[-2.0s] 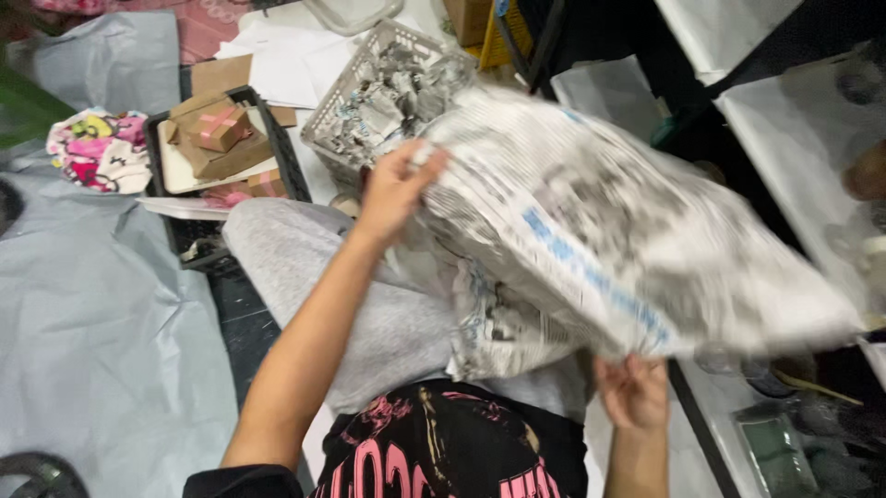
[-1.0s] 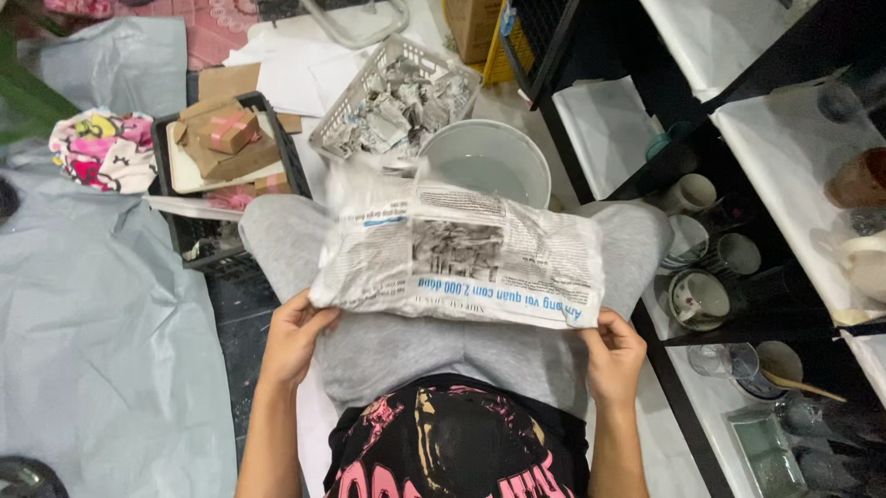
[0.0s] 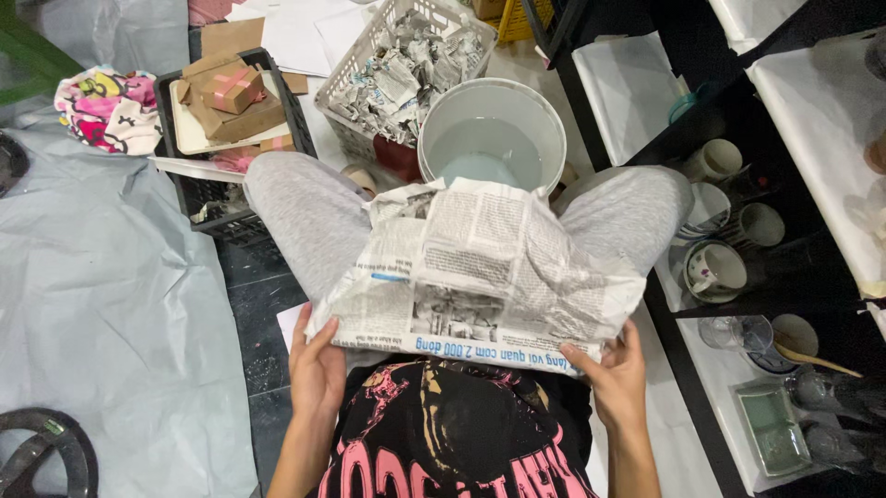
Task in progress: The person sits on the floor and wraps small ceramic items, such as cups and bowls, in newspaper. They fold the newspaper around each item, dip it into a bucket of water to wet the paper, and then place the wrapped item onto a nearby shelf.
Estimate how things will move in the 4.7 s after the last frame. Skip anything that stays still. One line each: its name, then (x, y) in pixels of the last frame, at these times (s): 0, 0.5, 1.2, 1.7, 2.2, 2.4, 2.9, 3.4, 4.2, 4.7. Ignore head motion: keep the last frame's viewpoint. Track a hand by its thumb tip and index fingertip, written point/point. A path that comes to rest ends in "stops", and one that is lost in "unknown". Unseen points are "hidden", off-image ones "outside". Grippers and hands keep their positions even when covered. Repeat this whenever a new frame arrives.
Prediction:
large newspaper sheet with blue headline: (473, 277) (471, 249) (474, 205) (470, 193) (466, 205) (471, 196) (474, 237) (467, 232) (478, 281) (462, 265)
left hand: (332, 325)/(316, 303) (351, 286)/(343, 267) (411, 259)/(409, 231) (386, 279)/(392, 249) (368, 270)/(369, 221) (370, 244)/(340, 181) (404, 262)/(385, 188) (382, 262)/(382, 231) (396, 287)/(395, 247) (373, 268)/(379, 241)
right hand: (565, 348)/(600, 309) (549, 321)/(572, 283) (533, 318)/(564, 287) (554, 271)/(622, 170) (548, 268)/(545, 234) (560, 240)/(569, 209) (538, 279)/(560, 195) (546, 261)/(547, 224) (555, 229)/(560, 216) (524, 254)/(526, 224)

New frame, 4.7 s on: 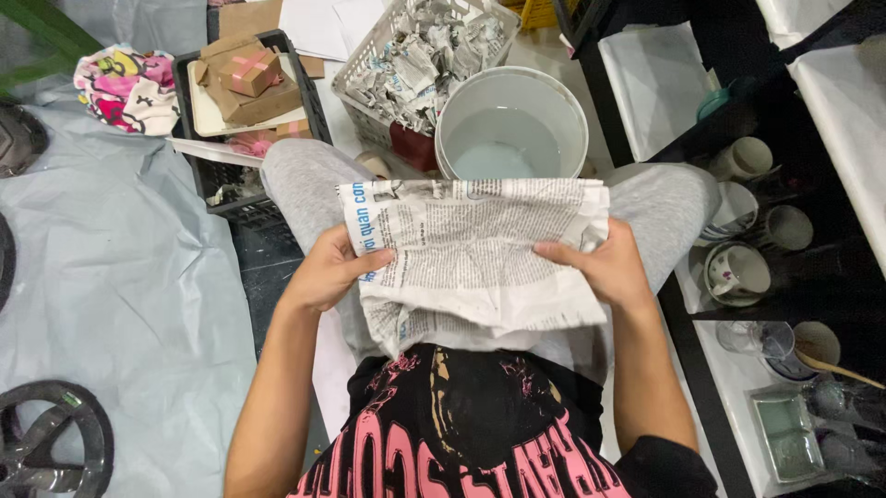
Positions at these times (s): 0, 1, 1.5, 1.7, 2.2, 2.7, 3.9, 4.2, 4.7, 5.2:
large newspaper sheet with blue headline: (478, 260) (480, 300) (485, 337) (519, 303) (500, 227) (492, 208) (470, 198) (476, 169) (454, 101) (444, 78)
left hand: (387, 260)/(394, 232) (361, 298)/(382, 296) (422, 350)/(468, 345) (468, 330)/(500, 320) (430, 175)/(481, 197) (462, 235)/(474, 218) (474, 194)/(478, 186) (476, 169)/(474, 140) (446, 72)/(434, 92) (352, 19)/(375, 35)
right hand: (541, 252)/(545, 221) (564, 287)/(563, 269) (555, 272)/(547, 269) (557, 223)/(538, 193) (481, 265)/(461, 260) (444, 278)/(453, 241) (478, 219)/(472, 169) (474, 180)/(477, 167) (456, 110)/(456, 93) (449, 78)/(455, 73)

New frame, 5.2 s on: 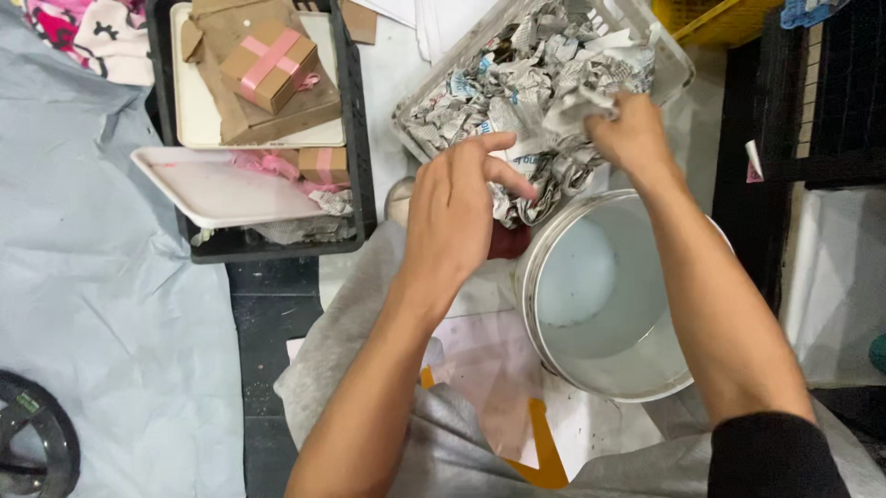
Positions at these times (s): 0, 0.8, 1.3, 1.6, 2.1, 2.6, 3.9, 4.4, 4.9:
large newspaper sheet with blue headline: (581, 111) (549, 130) hidden hidden hidden hidden hidden hidden hidden
crumpled newspaper wrapper: hidden hidden hidden hidden outside outside (736, 429) (673, 418) (674, 400)
left hand: (485, 135)/(514, 138) (537, 178)/(519, 225) (601, 226)/(596, 193) (707, 299)/(733, 257) (742, 327)/(788, 291) (747, 333)/(798, 298) (695, 421)/(708, 410) (642, 409)/(657, 404) (656, 398)/(663, 379)
right hand: (590, 121)/(601, 106) (520, 177)/(559, 131) (559, 199)/(566, 168) (672, 286)/(681, 262) outside outside (681, 467)/(687, 363) (633, 450)/(652, 361) (627, 425)/(661, 348)

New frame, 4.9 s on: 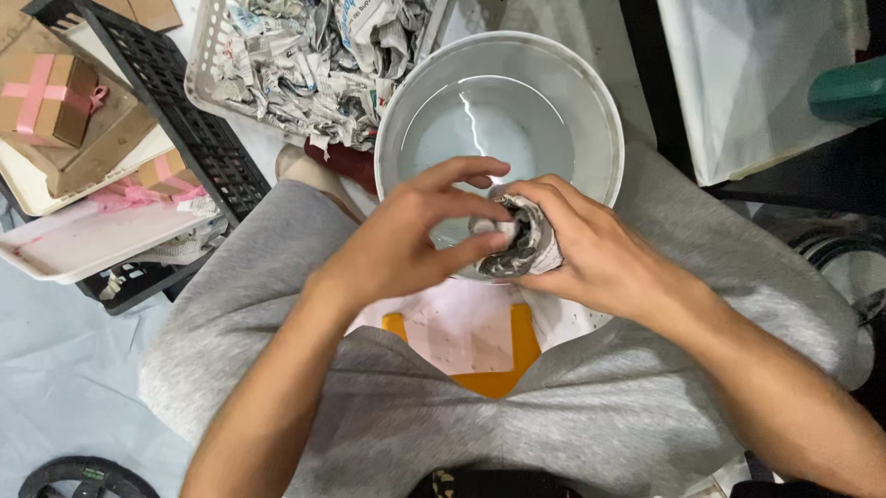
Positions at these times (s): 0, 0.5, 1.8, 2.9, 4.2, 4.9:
crumpled newspaper wrapper: (521, 238) (510, 236) (503, 200) (499, 210) (552, 196) (608, 205)
left hand: (498, 245)/(503, 223) (499, 230)/(490, 218) (491, 204)/(494, 169) (487, 279)/(504, 229) (521, 238)/(492, 158) (511, 251)/(501, 159)
right hand: (511, 282)/(507, 191) (513, 279)/(505, 193) (524, 242)/(536, 153) (523, 314)/(543, 167) (543, 243)/(583, 132) (622, 200)/(631, 182)

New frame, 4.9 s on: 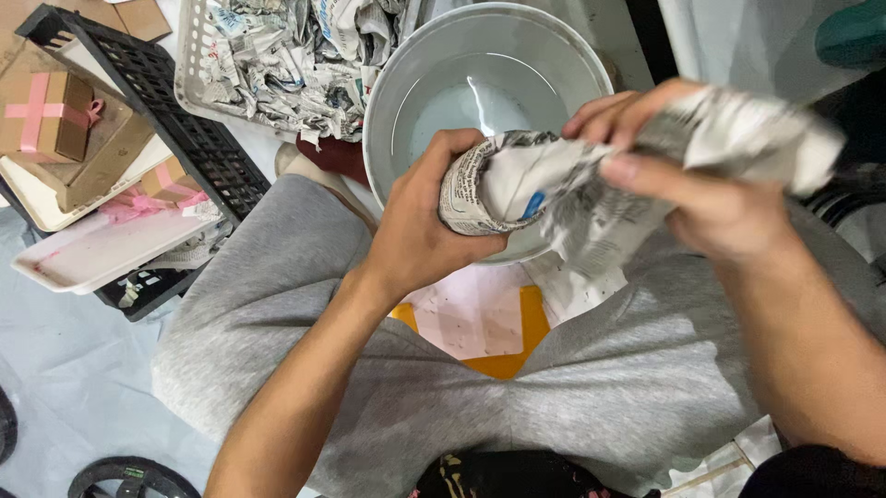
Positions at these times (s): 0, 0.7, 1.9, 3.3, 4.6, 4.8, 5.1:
crumpled newspaper wrapper: (595, 180) (549, 171) (518, 157) (499, 143) outside (538, 89) (575, 102)
clear drinking glass: hidden hidden hidden (476, 229) (668, 206) outside outside
left hand: (503, 236)/(485, 142) (489, 235)/(478, 148) (496, 254)/(496, 160) (451, 168)/(499, 177) (495, 115)/(525, 109) (540, 155)/(544, 121) (571, 192)/(567, 126)
right hand: (609, 173)/(618, 154) (593, 199)/(594, 159) (593, 115)/(583, 118) (525, 232)/(527, 157) (598, 283)/(736, 105) (866, 376)/outside outside

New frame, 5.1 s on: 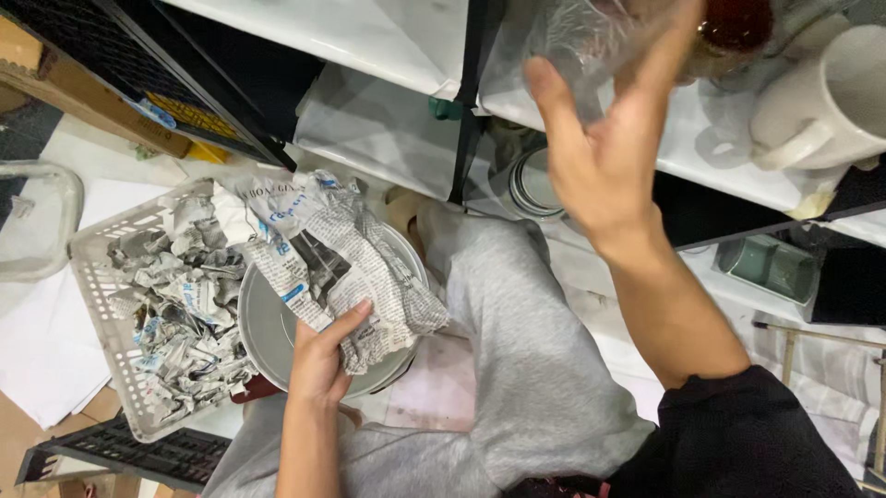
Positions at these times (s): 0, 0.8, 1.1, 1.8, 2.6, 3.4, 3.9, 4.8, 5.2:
crumpled newspaper wrapper: (332, 263) (331, 265) (333, 278) (233, 275) (289, 317) (293, 335) (316, 392) (299, 345) (300, 338)
clear drinking glass: (588, 41) (535, 63) (579, 74) hidden hidden hidden hidden hidden hidden
left hand: (364, 309)/(349, 272) (358, 317)/(347, 283) (366, 351)/(346, 294) (139, 380)/(128, 328) (215, 364)/(212, 355) (233, 395)/(185, 337) outside/(271, 410) (293, 361)/(278, 330) (281, 359)/(259, 327)
right hand: (541, 88)/(679, 3) (503, 90)/(543, 15) (527, 82)/(558, 48) (316, 243)/(306, 169) (354, 263)/(354, 250) (366, 269)/(335, 213) (380, 283)/(358, 259) (341, 256)/(340, 203) (337, 295)/(329, 284)

